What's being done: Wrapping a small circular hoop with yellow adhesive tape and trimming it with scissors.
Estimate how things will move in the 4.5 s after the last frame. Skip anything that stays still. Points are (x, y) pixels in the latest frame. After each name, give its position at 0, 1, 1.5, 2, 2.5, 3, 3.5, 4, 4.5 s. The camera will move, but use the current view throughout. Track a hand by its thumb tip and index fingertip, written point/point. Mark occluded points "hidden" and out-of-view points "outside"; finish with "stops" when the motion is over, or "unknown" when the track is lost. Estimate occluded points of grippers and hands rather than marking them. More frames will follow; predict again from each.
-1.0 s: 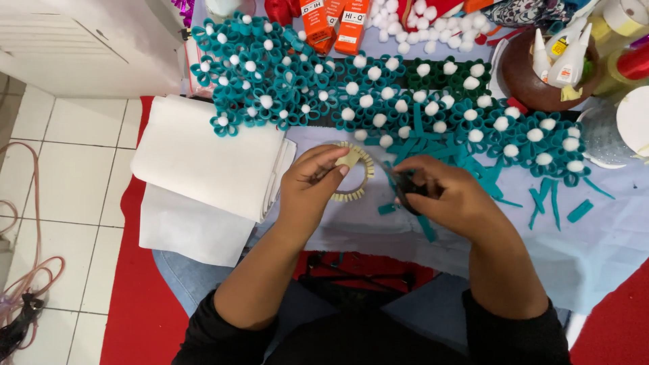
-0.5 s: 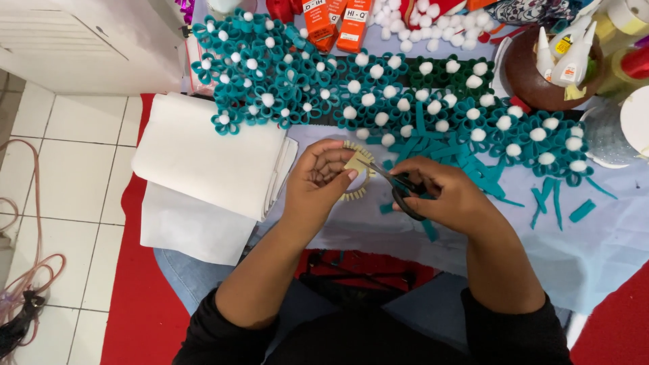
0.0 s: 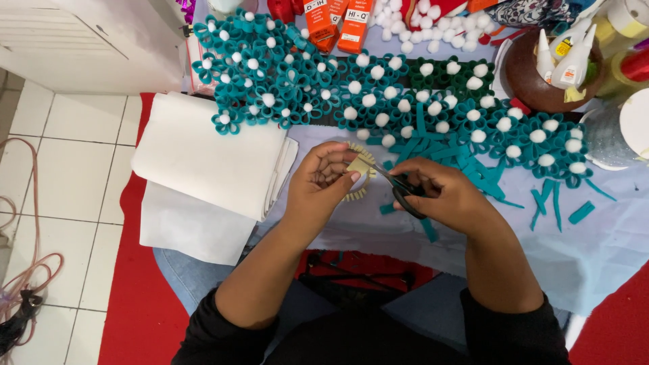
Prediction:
black-handled scissors: (396, 182) (400, 176) (395, 192) (386, 194) (385, 192) (383, 190) (360, 218) (381, 191) (389, 190)
piece of yellow tape: (359, 165) (348, 159) (342, 148) (340, 150) (328, 144) (305, 130) (308, 132) (341, 158) (351, 178)
left hand: (359, 174)/(347, 146) (347, 169)/(346, 154) (353, 169)/(355, 164) (346, 169)/(350, 169) (336, 162)/(343, 159) (302, 146)/(305, 133) (305, 144)/(310, 131) (321, 165)/(335, 135) (333, 173)/(349, 141)
right hand: (397, 201)/(392, 172) (406, 191)/(394, 165) (403, 208)/(386, 181) (386, 215)/(377, 185) (384, 215)/(378, 179) (385, 214)/(379, 181) (372, 231)/(360, 211) (375, 216)/(378, 176) (380, 208)/(383, 175)

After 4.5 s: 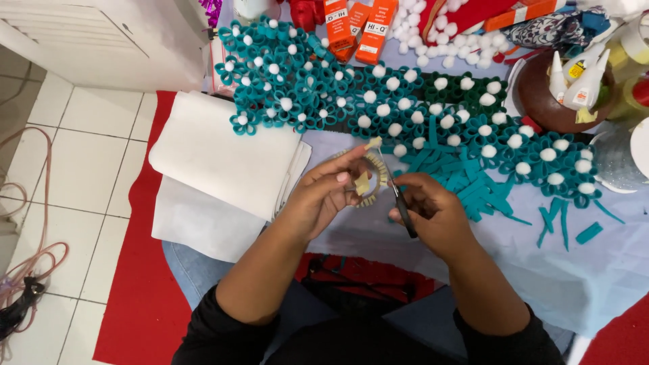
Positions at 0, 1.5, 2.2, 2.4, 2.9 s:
black-handled scissors: (399, 198) (399, 188) (393, 197) (393, 198) (408, 184)
left hand: (347, 177)/(363, 147) (353, 177)/(366, 152) (361, 183)/(367, 156) (364, 185)/(372, 160) (354, 177)/(359, 147)
right hand: (389, 215)/(394, 183) (397, 205)/(401, 177) (400, 210)/(392, 191) (397, 212)/(388, 191) (396, 205)/(408, 170)

